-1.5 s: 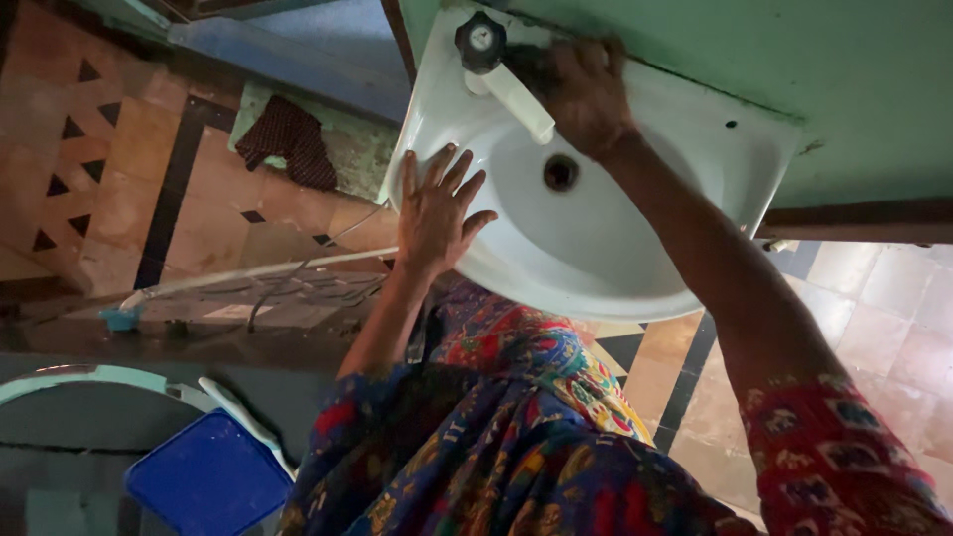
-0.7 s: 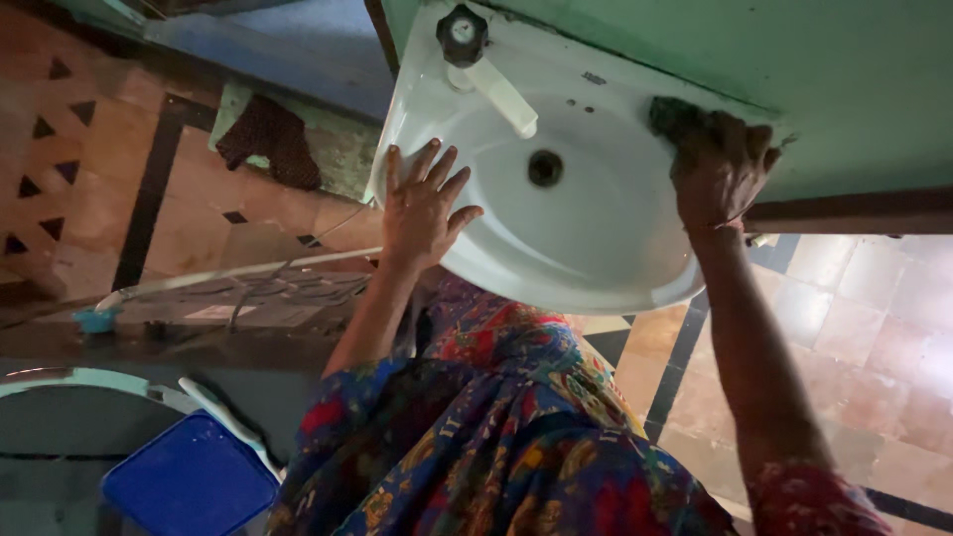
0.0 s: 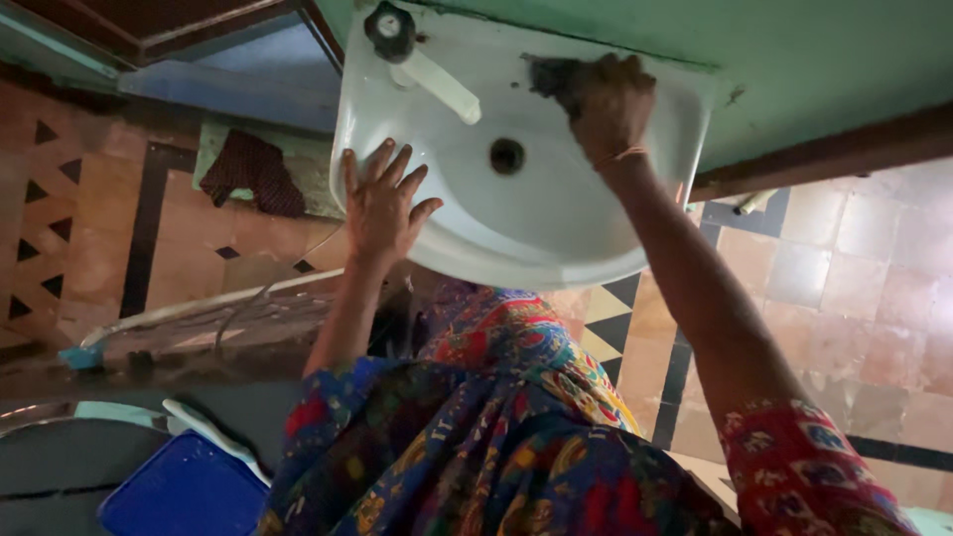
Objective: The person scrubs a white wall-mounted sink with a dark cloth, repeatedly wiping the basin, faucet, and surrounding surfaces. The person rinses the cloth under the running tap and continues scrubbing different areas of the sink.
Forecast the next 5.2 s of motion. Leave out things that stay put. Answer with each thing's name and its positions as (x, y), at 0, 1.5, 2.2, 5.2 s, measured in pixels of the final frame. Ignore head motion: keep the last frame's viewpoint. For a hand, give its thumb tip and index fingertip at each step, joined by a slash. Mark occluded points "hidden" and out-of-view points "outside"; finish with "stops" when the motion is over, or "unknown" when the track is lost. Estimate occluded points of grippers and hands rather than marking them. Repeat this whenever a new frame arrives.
dark cleaning cloth: (560, 79) (479, 242) outside hidden
right hand: (577, 92)/(579, 81) (496, 272)/(487, 263) outside unknown

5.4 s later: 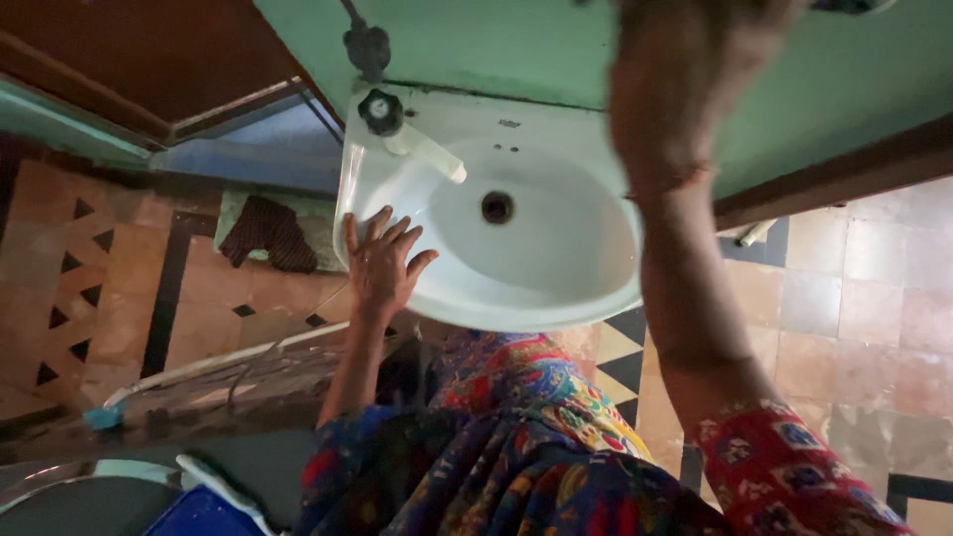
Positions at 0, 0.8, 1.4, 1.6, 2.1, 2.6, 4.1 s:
dark cleaning cloth: hidden outside (822, 11) (762, 19) (809, 39) (749, 85) (601, 132)
right hand: (639, 6)/outside outside (750, 29)/outside (589, 47)/outside (839, 37)/outside (879, 11)/outside (604, 139)/(603, 121)

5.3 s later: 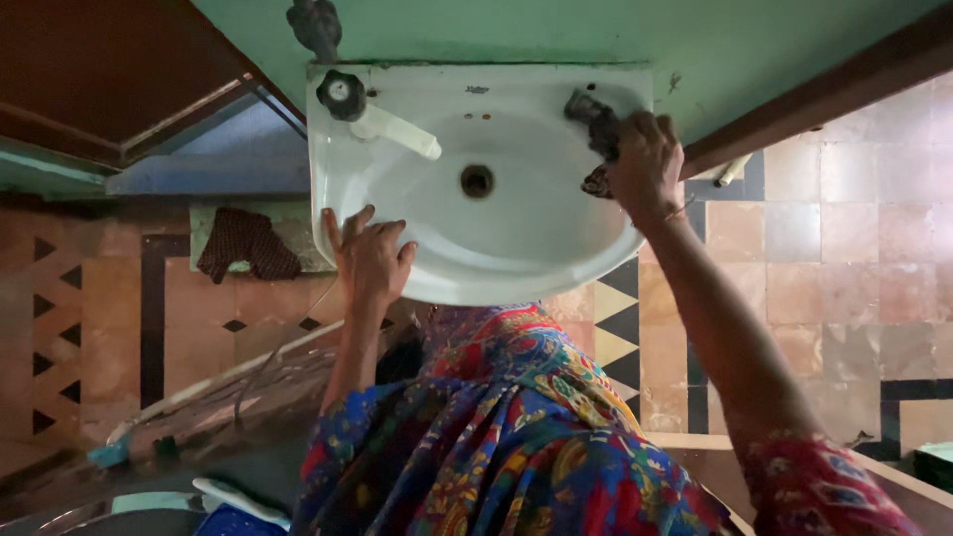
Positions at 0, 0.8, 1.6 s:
dark cleaning cloth: (599, 131) (476, 198) (441, 213)
black tap knob: (341, 94) (341, 94) (310, 103)
left hand: (415, 244)/(402, 226) (419, 241)/(405, 205) (442, 208)/(414, 159)
right hand: (621, 152)/(620, 134) (497, 192)/(487, 172) (327, 122)/(307, 104)

